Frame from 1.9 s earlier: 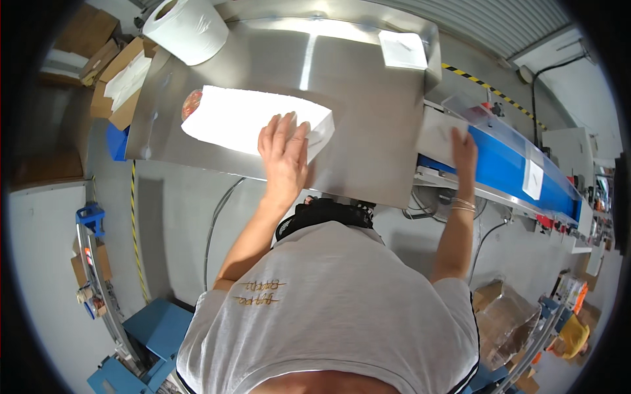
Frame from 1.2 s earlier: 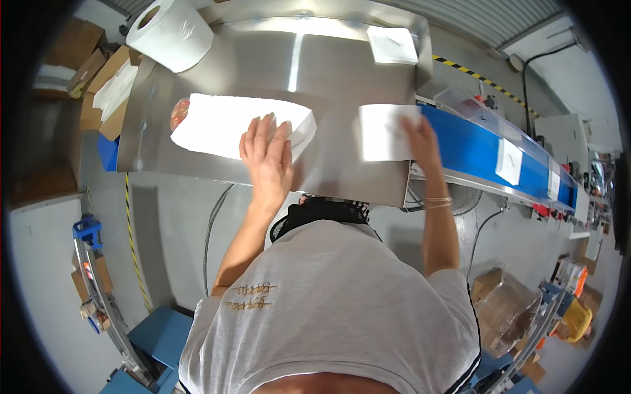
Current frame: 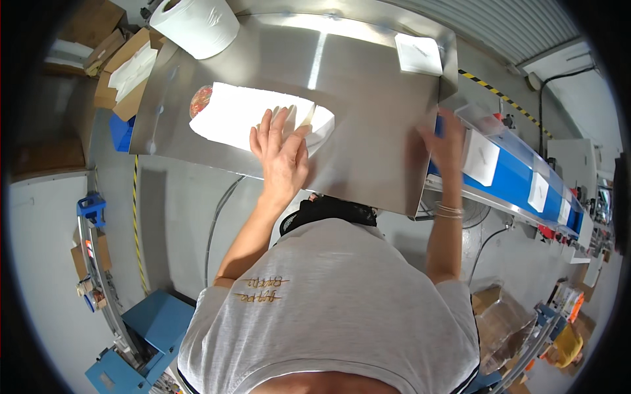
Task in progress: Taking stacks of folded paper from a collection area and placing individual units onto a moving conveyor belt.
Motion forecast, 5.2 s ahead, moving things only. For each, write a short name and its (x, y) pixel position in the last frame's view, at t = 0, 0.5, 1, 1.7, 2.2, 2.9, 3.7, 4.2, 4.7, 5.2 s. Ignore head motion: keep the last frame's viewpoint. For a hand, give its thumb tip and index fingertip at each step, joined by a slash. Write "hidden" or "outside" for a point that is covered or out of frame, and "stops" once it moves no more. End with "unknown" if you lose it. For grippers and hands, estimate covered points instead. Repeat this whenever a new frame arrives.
folded white paper unit: hidden (408, 135) (536, 192) (536, 192) (536, 192) (536, 192) hidden hidden hidden hidden
folded white paper unit: hidden hidden (318, 129) (469, 152) (568, 212) (568, 212) (568, 212) (568, 212) hidden hidden
folded white paper unit: hidden hidden hidden hidden (331, 124) (543, 197) stops
folded white paper unit: hidden hidden hidden hidden hidden (294, 120) (483, 158) stops
folded white paper unit: hidden hidden hidden hidden hidden hidden (286, 117) (382, 127) (511, 185) (511, 185)
folded white paper unit: hidden hidden hidden hidden hidden hidden hidden hidden (274, 112) (342, 121)
left hand: (299, 145)/(306, 130) (283, 134)/(285, 115) (298, 145)/(302, 131) (279, 133)/(284, 117) (270, 133)/(268, 113) (278, 139)/(284, 123) (264, 132)/(271, 119) (243, 125)/(246, 108) (256, 132)/(260, 117) (238, 124)/(235, 106)
right hand: (423, 131)/(438, 111) (420, 126)/(419, 128) (341, 139)/(338, 106) (448, 131)/(468, 124) (357, 125)/(361, 120) (310, 134)/(302, 106) (366, 125)/(371, 99) (399, 115)/(399, 120) (401, 116)/(413, 97) (361, 111)/(362, 112)

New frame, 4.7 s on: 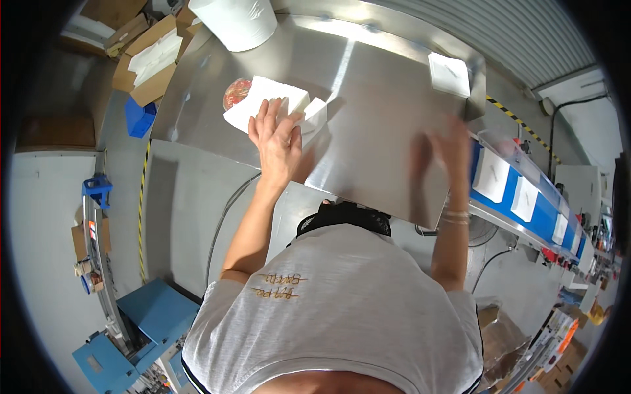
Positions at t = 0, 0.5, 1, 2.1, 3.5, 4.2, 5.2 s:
short row of folded white paper: (268, 106) (268, 106) (265, 109) (461, 176) (457, 181) (452, 168) (452, 161)
folded white paper unit: (314, 115) (379, 133) (499, 178) (499, 178) (499, 178) hidden hidden
folded white paper unit: hidden hidden hidden (500, 180) (557, 225) (557, 225) hidden
folded white paper unit: hidden hidden hidden hidden (493, 180) (546, 218) (546, 218)
folded white paper unit: hidden hidden hidden hidden hidden (421, 170) (582, 247)
left hand: (294, 132)/(300, 117) (276, 122)/(275, 103) (281, 125)/(286, 112) (400, 177)/(413, 151) (396, 172)/(409, 153) (396, 176)/(413, 166) (393, 167)/(405, 157)
right hand: (431, 133)/(445, 117) (394, 124)/(395, 125) (434, 132)/(447, 118) (513, 181)/(523, 184) (497, 175)/(498, 175) (419, 178)/(421, 155) (416, 169)/(418, 147)

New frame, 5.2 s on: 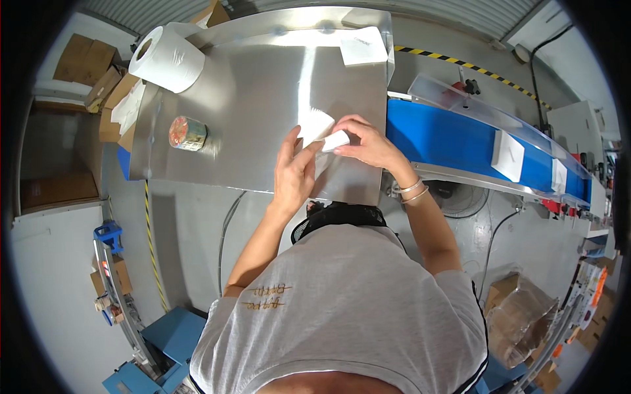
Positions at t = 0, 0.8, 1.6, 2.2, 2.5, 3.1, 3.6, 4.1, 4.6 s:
short row of folded white paper: (314, 130) (355, 146) hidden hidden hidden hidden hidden hidden hidden
folded white paper unit: (335, 142) (555, 171) (555, 171) (555, 171) (555, 171) hidden hidden hidden hidden
folded white paper unit: hidden hidden (423, 161) (519, 155) (549, 168) (549, 168) hidden hidden hidden
left hand: (310, 155)/(318, 142) (327, 155)/(341, 150) (384, 143)/(389, 135) (402, 152)/(404, 134) (383, 164)/(385, 159) (358, 252)/(365, 250) (321, 353)/(324, 353) (322, 392)/outside outside/(391, 390)
right hand: (341, 149)/(337, 128) (422, 150)/(439, 115) (408, 160)/(408, 141) (527, 157)/(537, 154) (481, 182)/(497, 176) (339, 241)/(348, 240) (291, 295)/(294, 296) (301, 354)/(300, 351) (327, 385)/(331, 384)

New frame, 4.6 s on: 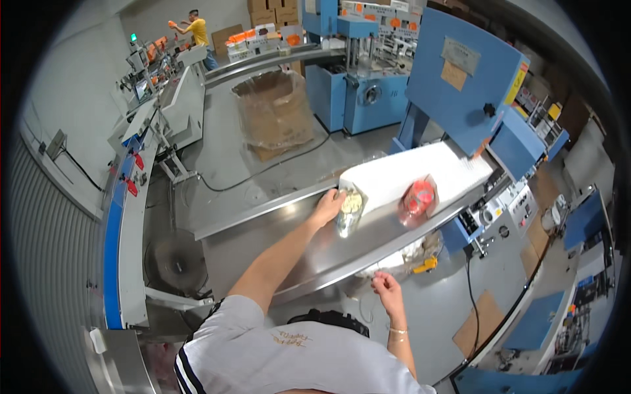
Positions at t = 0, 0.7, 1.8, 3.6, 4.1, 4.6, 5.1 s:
long row of folded white paper: (394, 172) (394, 168) (392, 175) (392, 176) (390, 175) (386, 179) (326, 207)
green can with yellowish top: (348, 207) (344, 222) (336, 251) stops
left hand: (343, 194)/(341, 196) (355, 178)/(355, 196) (350, 181)/(335, 190) (359, 183)/(346, 183) (360, 183)/(345, 183) (359, 184)/(339, 189) (280, 213)/(272, 213)
right hand: (374, 279)/(374, 274) (347, 245)/(359, 216) (401, 206)/(406, 189) (437, 148)/(437, 148) (434, 152)/(435, 152) (422, 155)/(429, 158) (364, 182)/(377, 188)

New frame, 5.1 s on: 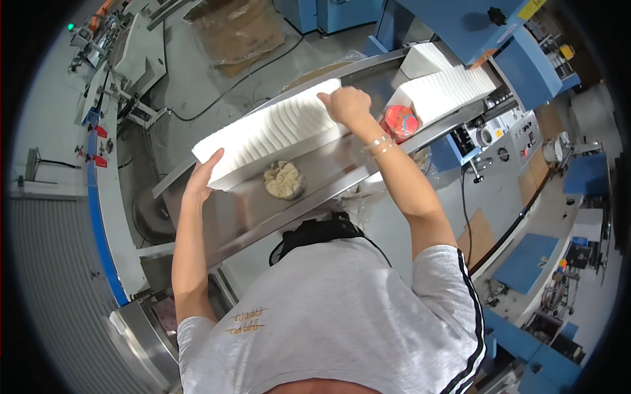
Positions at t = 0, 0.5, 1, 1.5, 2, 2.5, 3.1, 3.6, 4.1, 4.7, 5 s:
long row of folded white paper: (271, 133) (296, 133) (297, 134) (302, 128) (274, 140) (230, 189) (219, 196) (120, 294) (151, 358) (144, 360) (142, 360)
green can with yellowish top: (284, 180) (283, 177) (355, 65) (398, 68) (400, 71) (400, 71) hidden hidden hidden hidden hidden
left hand: (224, 149)/(222, 145) (242, 143)/(236, 135) (237, 148)/(229, 141) (237, 150)/(227, 144) (232, 154)/(226, 144) (192, 206)/(193, 193) (201, 208)/(208, 196) (140, 279)/(133, 267) (159, 374)/(171, 369) (151, 339)/(155, 341) (130, 326)/(129, 334)
right hand: (323, 94)/(343, 100) (282, 181)/(306, 149) (341, 85)/(371, 47) (391, 73)/(403, 62) (342, 119)/(364, 125) (331, 121)/(327, 134) (291, 173)/(299, 156) (162, 208)/(161, 176) (137, 319)/(137, 320) (131, 323)/(136, 313) (130, 314)/(136, 313)

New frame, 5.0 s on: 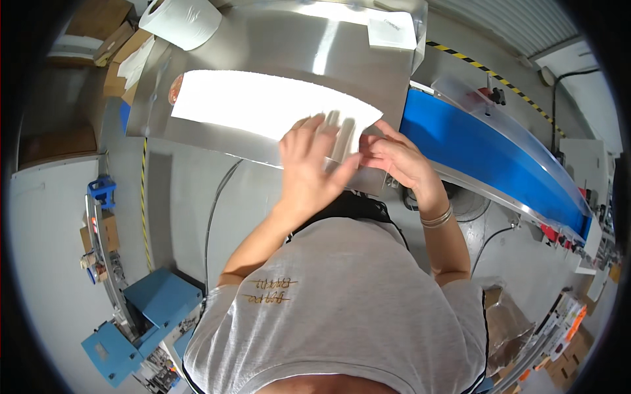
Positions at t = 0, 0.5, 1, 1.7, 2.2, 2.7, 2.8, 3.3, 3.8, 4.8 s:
folded white paper unit: hidden (383, 120) (405, 126) (567, 203) (567, 203) (567, 203) (567, 203) (567, 203) hidden hidden
folded white paper unit: hidden hidden hidden (379, 122) (473, 142) (529, 175) (529, 175) (529, 175) (529, 175) hidden
folded white paper unit: hidden hidden hidden hidden hidden (410, 130) (442, 131) (510, 163) stops
folded white paper unit: hidden hidden hidden hidden hidden hidden hidden (351, 120) (482, 146) (482, 146)
left hand: (346, 155)/(334, 130) (352, 143)/(360, 126) (347, 141)/(350, 121) (342, 141)/(350, 124) (330, 134)/(338, 116) (322, 134)/(323, 112) (320, 133)/(323, 112) (323, 135)/(326, 118) (313, 133)/(319, 117) (307, 132)/(313, 116)
right hand: (373, 138)/(369, 122) (380, 128)/(382, 105) (408, 117)/(407, 113) (370, 134)/(367, 111) (464, 130)/(483, 127) (425, 117)/(426, 122) (458, 124)/(461, 132) (364, 124)/(362, 106) (423, 124)/(435, 105) (342, 121)/(338, 99)

